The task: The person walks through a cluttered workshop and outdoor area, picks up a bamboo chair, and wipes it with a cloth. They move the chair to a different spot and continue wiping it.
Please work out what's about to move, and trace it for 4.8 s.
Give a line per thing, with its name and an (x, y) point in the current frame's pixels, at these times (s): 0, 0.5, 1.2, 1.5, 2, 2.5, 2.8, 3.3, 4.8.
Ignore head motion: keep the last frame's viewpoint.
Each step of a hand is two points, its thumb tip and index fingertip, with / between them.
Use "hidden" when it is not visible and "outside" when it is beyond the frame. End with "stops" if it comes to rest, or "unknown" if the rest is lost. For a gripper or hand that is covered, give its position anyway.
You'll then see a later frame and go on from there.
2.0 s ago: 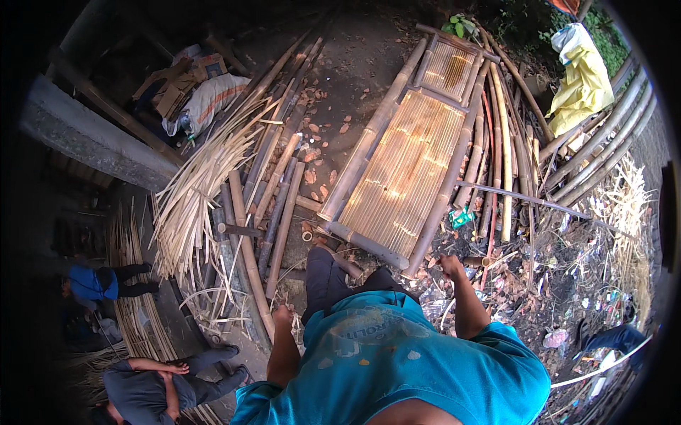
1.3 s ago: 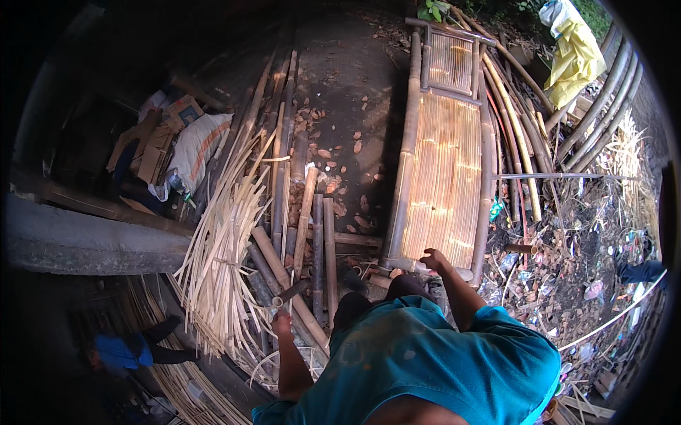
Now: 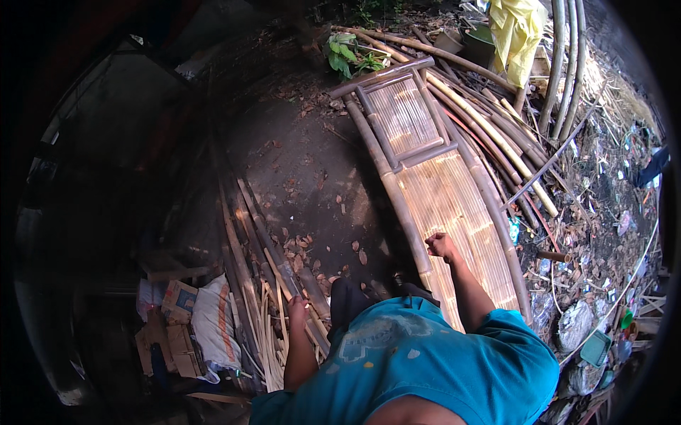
bamboo lounge chair: (438, 197) (438, 197) (438, 197) (438, 197) (419, 144) (414, 144) (414, 131) (417, 138) (432, 119)
left hand: (299, 297)/(301, 298) (285, 240)/(291, 246) (311, 106)/(314, 110) (330, 99)/(332, 104) (338, 110)/(340, 115) (338, 103)/(336, 111) (355, 89)/(352, 86) (373, 89)/(373, 89) (386, 77)/(380, 83)
right hand: (428, 241)/(428, 243) (404, 235)/(405, 237) (390, 142)/(393, 146) (391, 131)/(396, 135) (350, 150)/(353, 157) (326, 154)/(328, 159) (318, 158)/(319, 162) (326, 148)/(327, 153) (438, 59)/(436, 63)

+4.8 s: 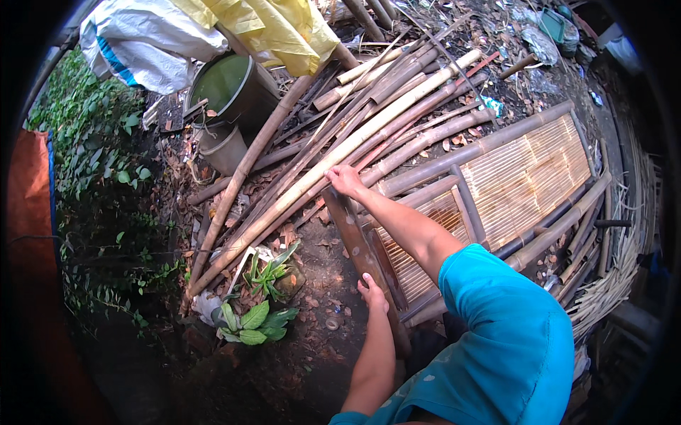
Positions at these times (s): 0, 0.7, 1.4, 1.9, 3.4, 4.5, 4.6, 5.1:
bamboo lounge chair: (468, 207) (494, 216) (515, 232) (438, 144) stops
left hand: (365, 275)/(359, 280) (355, 266)/(358, 268) (414, 321)/(400, 319) (465, 346)/(450, 342) (430, 362)/(422, 363) (416, 346)/(413, 348) (415, 349)/(411, 351) (421, 353)/(418, 357)
right hand: (328, 176)/(331, 180) (504, 355)/(505, 346) (514, 367)/(512, 369) (513, 384)/(512, 385) (522, 360)/(516, 361) (519, 377)/(514, 381) stops

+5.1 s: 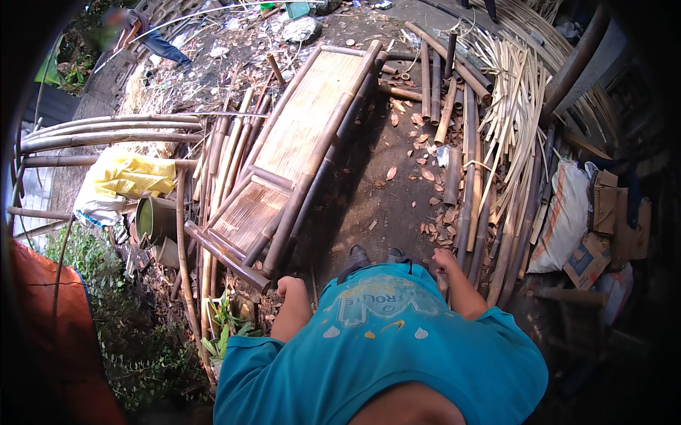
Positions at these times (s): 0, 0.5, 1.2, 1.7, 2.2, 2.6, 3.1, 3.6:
left hand: (296, 287)/(300, 293) (297, 277)/(301, 284) (273, 224)/(289, 229) (270, 165)/(283, 172) (290, 119)/(298, 133) (316, 71)/(319, 89) (342, 49)/(346, 55) (341, 39)/(346, 44)
right hand: (437, 252)/(435, 258) (444, 258)/(442, 265) (435, 204)/(435, 210) (431, 196)/(432, 205) (440, 135)/(438, 142) (454, 101)/(451, 106) (447, 58)/(447, 61) (445, 55)/(445, 56)

